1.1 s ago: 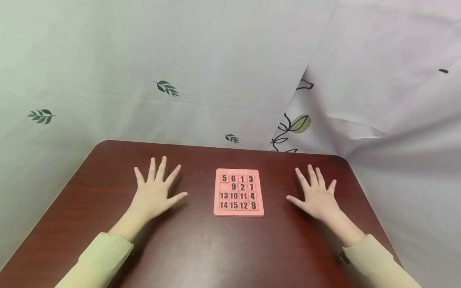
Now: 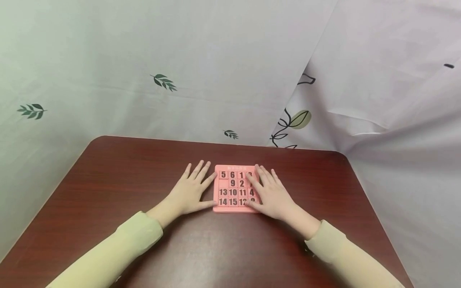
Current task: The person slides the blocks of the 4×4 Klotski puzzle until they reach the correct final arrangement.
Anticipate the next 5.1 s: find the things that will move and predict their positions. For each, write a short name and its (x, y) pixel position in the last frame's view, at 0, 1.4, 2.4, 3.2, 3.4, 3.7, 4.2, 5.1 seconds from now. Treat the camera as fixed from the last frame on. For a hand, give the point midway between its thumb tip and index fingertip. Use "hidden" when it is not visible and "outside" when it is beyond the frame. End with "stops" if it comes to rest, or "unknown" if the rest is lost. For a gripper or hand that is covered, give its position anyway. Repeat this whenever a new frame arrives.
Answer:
pink number 6 tile: (233, 174) (233, 174) (232, 182) stops
right hand: (244, 189) (222, 199) (228, 192) (240, 186) (241, 188) (239, 189) (231, 189) (243, 200)

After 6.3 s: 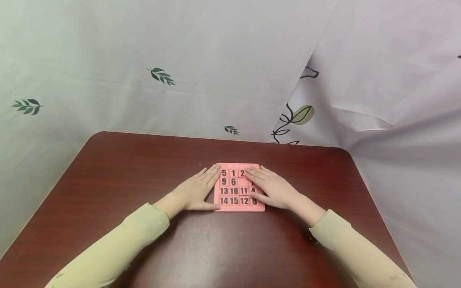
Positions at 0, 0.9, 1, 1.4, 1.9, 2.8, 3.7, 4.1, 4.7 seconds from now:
pink number 7 tile: hidden (253, 182) (253, 182) (252, 183) (252, 182) (252, 182) (252, 182) (249, 181) (243, 182)
right hand: (245, 186) (256, 196) (256, 196) (254, 195) (250, 193) (250, 194) (253, 195) (249, 195) (244, 192)

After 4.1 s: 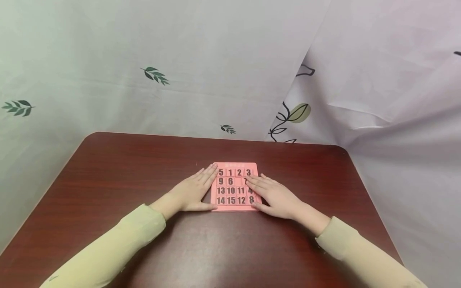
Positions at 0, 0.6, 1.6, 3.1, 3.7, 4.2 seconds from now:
pink number 3 tile: (249, 172) (249, 172) (248, 172) (249, 182) hidden hidden
right hand: (245, 194) (241, 192) (248, 185) (247, 185) (228, 184) (236, 183)

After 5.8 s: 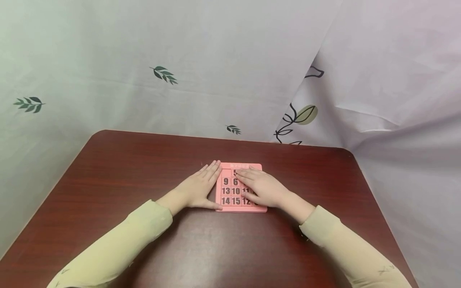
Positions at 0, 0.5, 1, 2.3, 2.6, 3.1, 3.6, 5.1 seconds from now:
pink number 13 tile: (226, 191) (226, 191) (226, 191) (226, 191) (225, 191) (225, 183) stops
pink number 14 tile: (225, 201) (225, 201) (225, 201) (225, 201) (225, 201) (225, 201) (225, 201) (225, 191)
pink number 15 tile: (236, 201) (236, 201) (236, 201) (236, 201) (236, 201) (236, 201) hidden (225, 201)
right hand: (234, 186) (228, 194) (226, 191) (226, 190) (227, 204) (226, 194) (228, 215) (231, 216)

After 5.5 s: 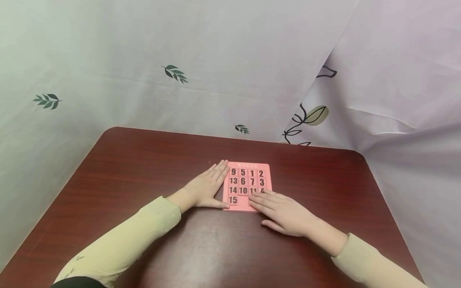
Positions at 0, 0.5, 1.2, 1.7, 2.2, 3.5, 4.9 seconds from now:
pink number 12 tile: (253, 201) (244, 201) stops
pink number 8 tile: hidden hidden (264, 201) (254, 201) stops
pink number 4 tile: (262, 190) (262, 190) (262, 190) (262, 190) (263, 193) (264, 202) (264, 202)
right hand: (253, 215) (250, 217) (268, 216) (259, 217) (262, 208) (262, 191) (260, 183)

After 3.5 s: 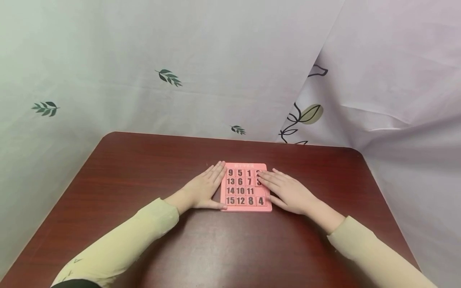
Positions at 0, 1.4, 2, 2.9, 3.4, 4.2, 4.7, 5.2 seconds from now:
right hand: (259, 191) (257, 183) (258, 195) (246, 186) (255, 185) (238, 185) (248, 185) (234, 185)

